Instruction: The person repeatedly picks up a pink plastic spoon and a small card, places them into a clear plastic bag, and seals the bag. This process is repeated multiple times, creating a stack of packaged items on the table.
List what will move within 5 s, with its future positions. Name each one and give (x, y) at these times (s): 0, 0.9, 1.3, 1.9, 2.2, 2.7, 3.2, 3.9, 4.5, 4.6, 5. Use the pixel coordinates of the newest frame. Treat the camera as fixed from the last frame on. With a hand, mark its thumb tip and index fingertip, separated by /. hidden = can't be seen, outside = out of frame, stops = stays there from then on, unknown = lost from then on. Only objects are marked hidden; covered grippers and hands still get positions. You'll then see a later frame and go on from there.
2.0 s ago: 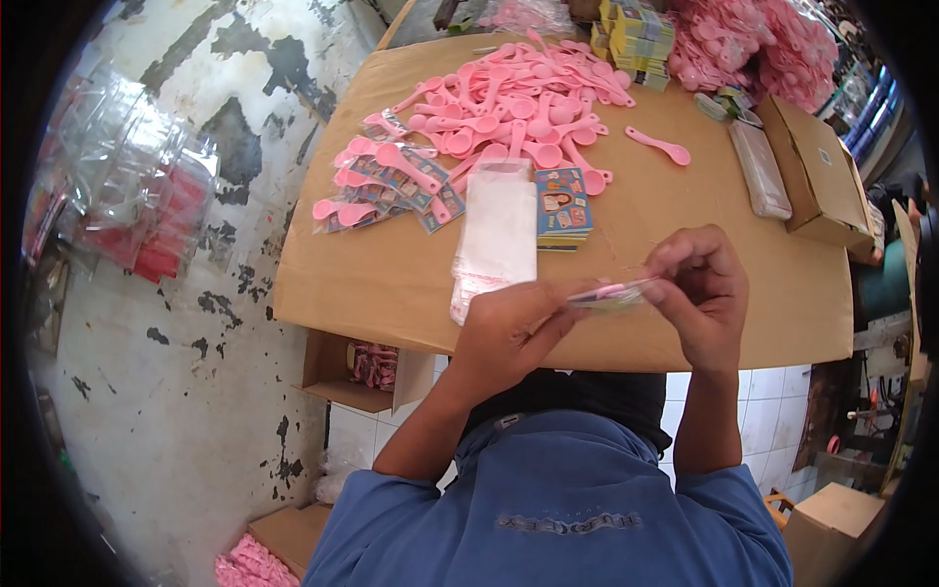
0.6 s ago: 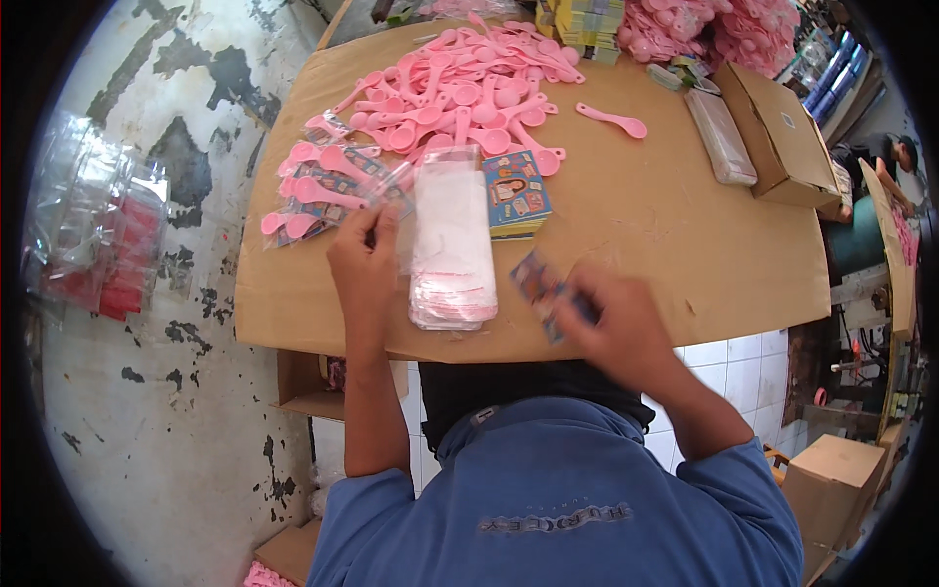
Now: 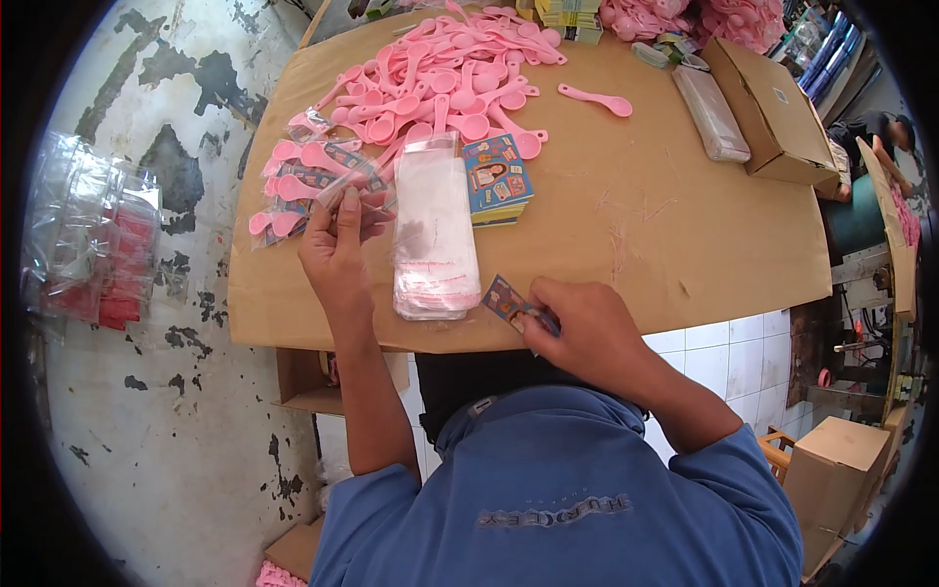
blue picture card: (512, 305) (510, 323) (534, 278) (630, 145) (524, 244) (526, 243) (509, 202) (474, 229) (440, 228) (442, 231) (378, 233)
clear plastic bag: (354, 195) (352, 205) (350, 201) (367, 215) (420, 198) (471, 198) (516, 207) (501, 237) (452, 231) (455, 233) (397, 233)
pink plastic spoon: (596, 98) (596, 98) (596, 98) (596, 98) (596, 98) (596, 98) (596, 98) (596, 98) (596, 98) (569, 90) (573, 67)
left hand: (352, 194)/(361, 181) (350, 205)/(348, 194) (347, 203)/(347, 190) (373, 207)/(369, 192) (419, 197)/(414, 177) (476, 201)/(471, 180) (519, 209)/(500, 170) (465, 198)/(454, 144) (382, 189)/(403, 163) (388, 195)/(411, 168) (319, 222)/(342, 185)
right hand: (536, 314)/(547, 310) (538, 325)/(552, 318) (564, 279)/(582, 277) (631, 163)/(642, 165) (548, 244)/(545, 249) (549, 254)/(546, 247) (544, 218)/(536, 214) (518, 241)/(541, 242) (574, 98)/(568, 87) (569, 91)/(562, 81) (627, 99)/(627, 94)

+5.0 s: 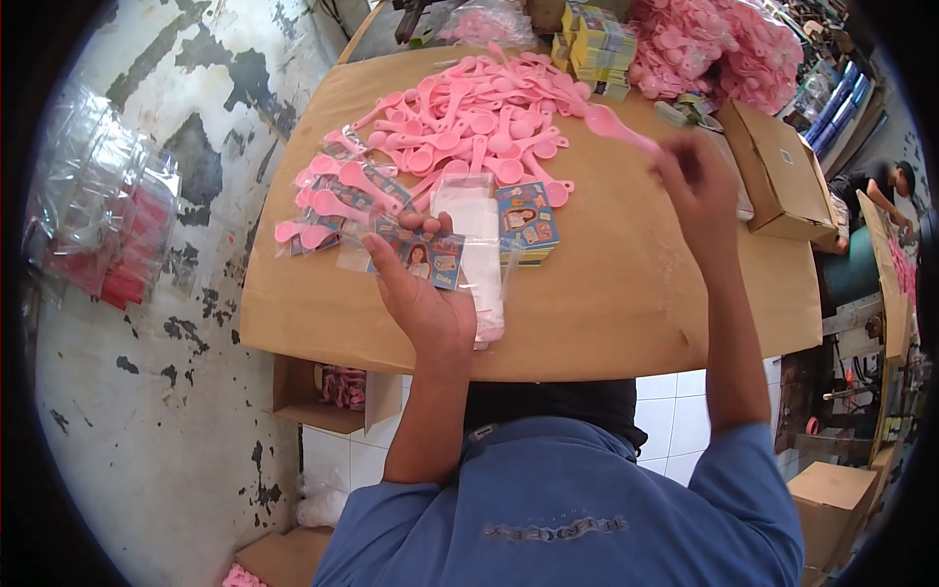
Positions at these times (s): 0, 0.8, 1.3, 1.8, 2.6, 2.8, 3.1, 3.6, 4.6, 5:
blue picture card: (420, 257) (521, 278) (537, 282) (569, 305) (573, 324) (572, 327) (553, 309) (564, 312) (505, 284) (349, 228)
clear plastic bag: (433, 260) (529, 284) (547, 300) (571, 287) (580, 305) (582, 303) (553, 304) (564, 312) (509, 283) (349, 228)
pink plastic spoon: (622, 132) (528, 255) (556, 256) (586, 349) (576, 347) (573, 347) (569, 346) (581, 353) (526, 282) (355, 224)
left hand: (366, 237)/(389, 205) (490, 229)/(518, 205) (528, 228)/(557, 207) (576, 279)/(578, 243) (581, 310)/(577, 240) (579, 318)/(575, 251) (560, 287)/(558, 264) (545, 288)/(548, 263) (482, 297)/(506, 258) (370, 223)/(374, 181)
right hand: (656, 161)/(657, 156) (552, 298)/(574, 251) (597, 294)/(580, 278) (592, 292)/(598, 246) (600, 251)/(606, 236) (653, 226)/(660, 217) (684, 249)/(683, 236) (598, 279)/(590, 270) (615, 268)/(623, 255) (574, 236)/(588, 232)

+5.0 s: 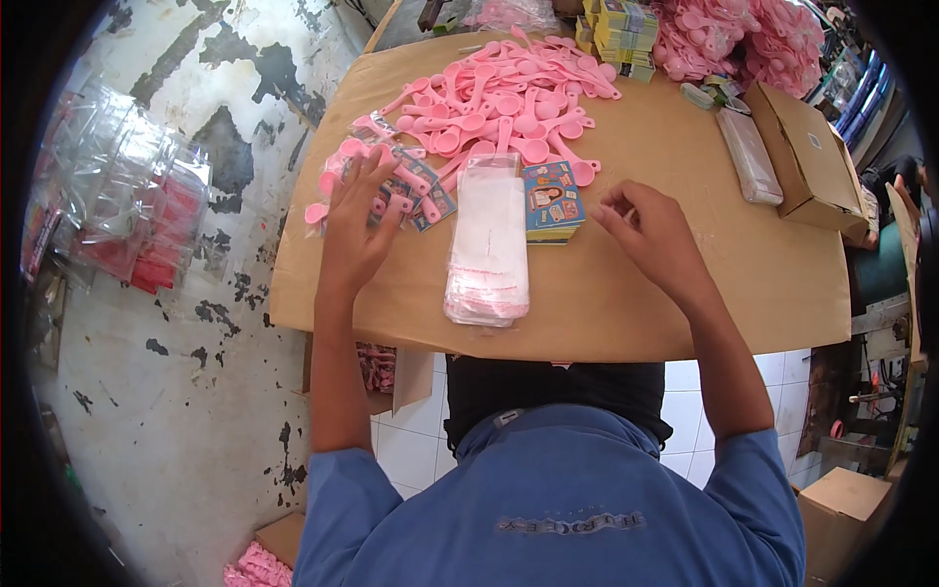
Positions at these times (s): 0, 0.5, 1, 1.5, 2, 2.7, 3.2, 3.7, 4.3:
pile of bagged spoons: (379, 182) (349, 194) (338, 189) stops
blue picture card: (552, 195) (564, 186) (627, 194) (654, 207) (582, 245) (581, 245) (544, 226) (517, 262) (493, 250)
clear plastic bag: (489, 238) (489, 238) (487, 234) (434, 197) (446, 208) (536, 204) (552, 228) (531, 269) (508, 265)
left hand: (395, 205)/(397, 165) (373, 218)/(374, 180) (474, 220)/(453, 223) (409, 211)/(407, 212) (446, 207)/(446, 188) (532, 223)/(536, 199) (556, 253)/(556, 226) (513, 238)/(472, 176) (500, 225)/(492, 185)
right hand: (597, 216)/(612, 212) (581, 186)/(587, 193) (640, 200)/(643, 192) (658, 217)/(653, 206) (600, 249)/(592, 248) (600, 259)/(591, 252) (582, 246)/(577, 237) (556, 276)/(555, 274) (547, 273)/(574, 266)

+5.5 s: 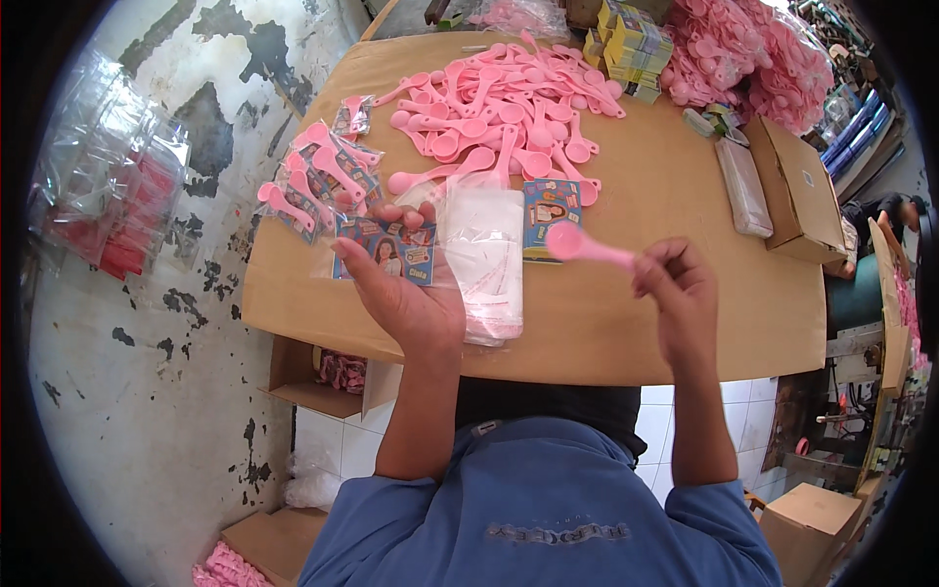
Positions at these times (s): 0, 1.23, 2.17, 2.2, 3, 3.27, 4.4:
blue picture card: (386, 251) (537, 286) (568, 344) (570, 344) (557, 320) (565, 316) (543, 309)
clear plastic bag: (402, 255) (552, 320) (574, 318) (575, 318) (558, 310) (564, 315) (543, 306)
pink plastic spoon: (591, 249) (540, 270) hidden hidden hidden (570, 284) (532, 293)
left hand: (327, 250)/(342, 196) (542, 240)/(572, 217) (578, 311)/(566, 235) (581, 313)/(570, 235) (557, 289)/(558, 266) (551, 294)/(556, 272) (506, 313)/(527, 285)
right hand: (644, 256)/(649, 256) (592, 307)/(575, 293) (595, 261)/(603, 240) (596, 260)/(605, 239) (648, 279)/(638, 267) (592, 290)/(583, 281) (694, 289)/(693, 273)

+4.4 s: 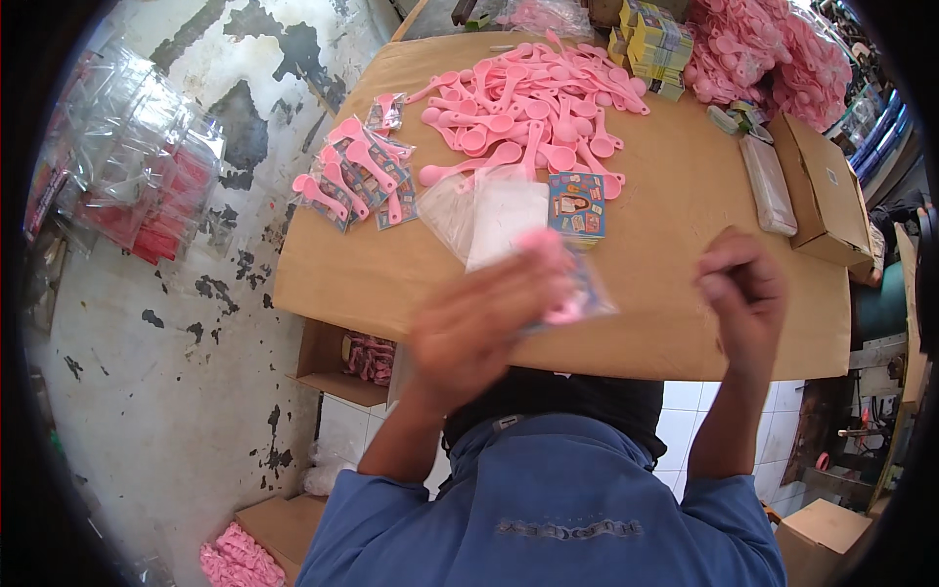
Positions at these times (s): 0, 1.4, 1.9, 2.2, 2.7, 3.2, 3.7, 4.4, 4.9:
blue picture card: (565, 291) (374, 216) stops
clear plastic bag: (565, 288) (372, 213) stops
pink plastic spoon: (555, 274) (371, 208) stops
blue picture card: (577, 204) (529, 230) (552, 238) (573, 243) (592, 246) (585, 237) (567, 273) (487, 268) (448, 282)
clear plastic bag: hidden (451, 201) (430, 219) (472, 219) (531, 237) (572, 236) (564, 279) (493, 276) (459, 285)
left hand: (529, 294)/(550, 264) (444, 235)/(449, 244) (418, 217)/(421, 204) (484, 218)/(480, 196) (527, 226)/(527, 205) (573, 251)/(571, 223) (547, 238)/(515, 167) (461, 219)/(480, 199) (415, 246)/(440, 222)
right hand: (715, 278)/(714, 262) (543, 238)/(545, 242) (566, 254)/(566, 245) (578, 251)/(566, 244) (593, 262)/(584, 254) (605, 268)/(607, 259) (583, 286)/(577, 286) (582, 294)/(579, 285) (619, 138)/(608, 128)

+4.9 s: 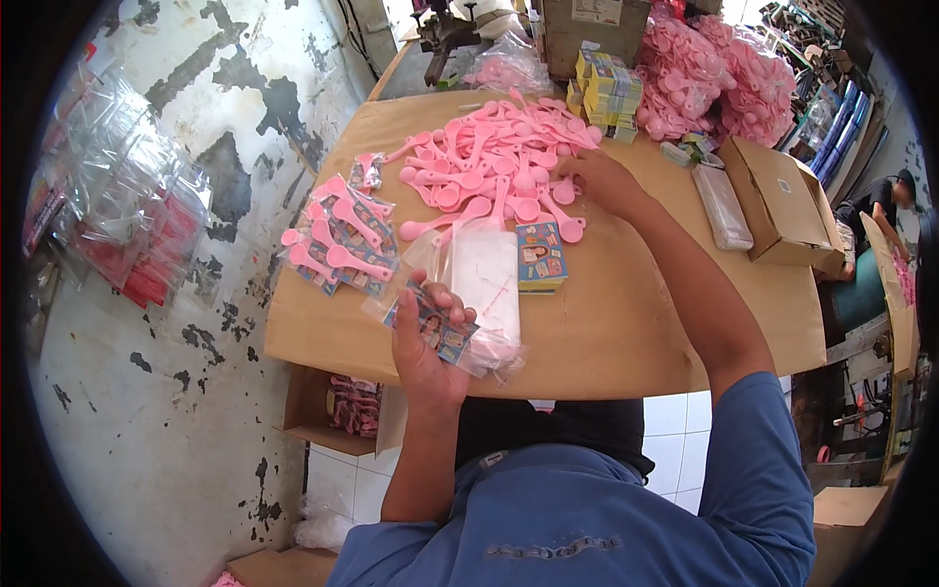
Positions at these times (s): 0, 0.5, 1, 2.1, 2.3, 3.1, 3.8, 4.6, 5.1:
blue picture card: (431, 323) (410, 289) (479, 287) (551, 332) (572, 321) (557, 355) (546, 341) (560, 357) (565, 349)
clear plastic bag: (440, 327) (420, 291) (497, 296) (571, 357) (574, 308) (562, 329) (548, 332) (560, 359) (565, 349)
pink plastic spoon: hidden (590, 243) (523, 309) (547, 301) (586, 293) hidden hidden (568, 396) hidden
left hand: (400, 294)/(420, 273) (362, 270)/(382, 241) (434, 261)/(466, 233) (509, 276)/(541, 256) (554, 305)/(558, 265) (566, 338)/(551, 276) (554, 314)/(550, 301) (521, 343)/(530, 331) (549, 358)/(548, 312)
right hand: (576, 184)/(566, 176) (604, 265)/(605, 260) (572, 336)/(556, 307) (574, 339)/(563, 324) (583, 320)/(596, 253) (579, 287)/(580, 267) (622, 302)/(610, 291) (592, 322)/(584, 324) (590, 334)/(590, 315)

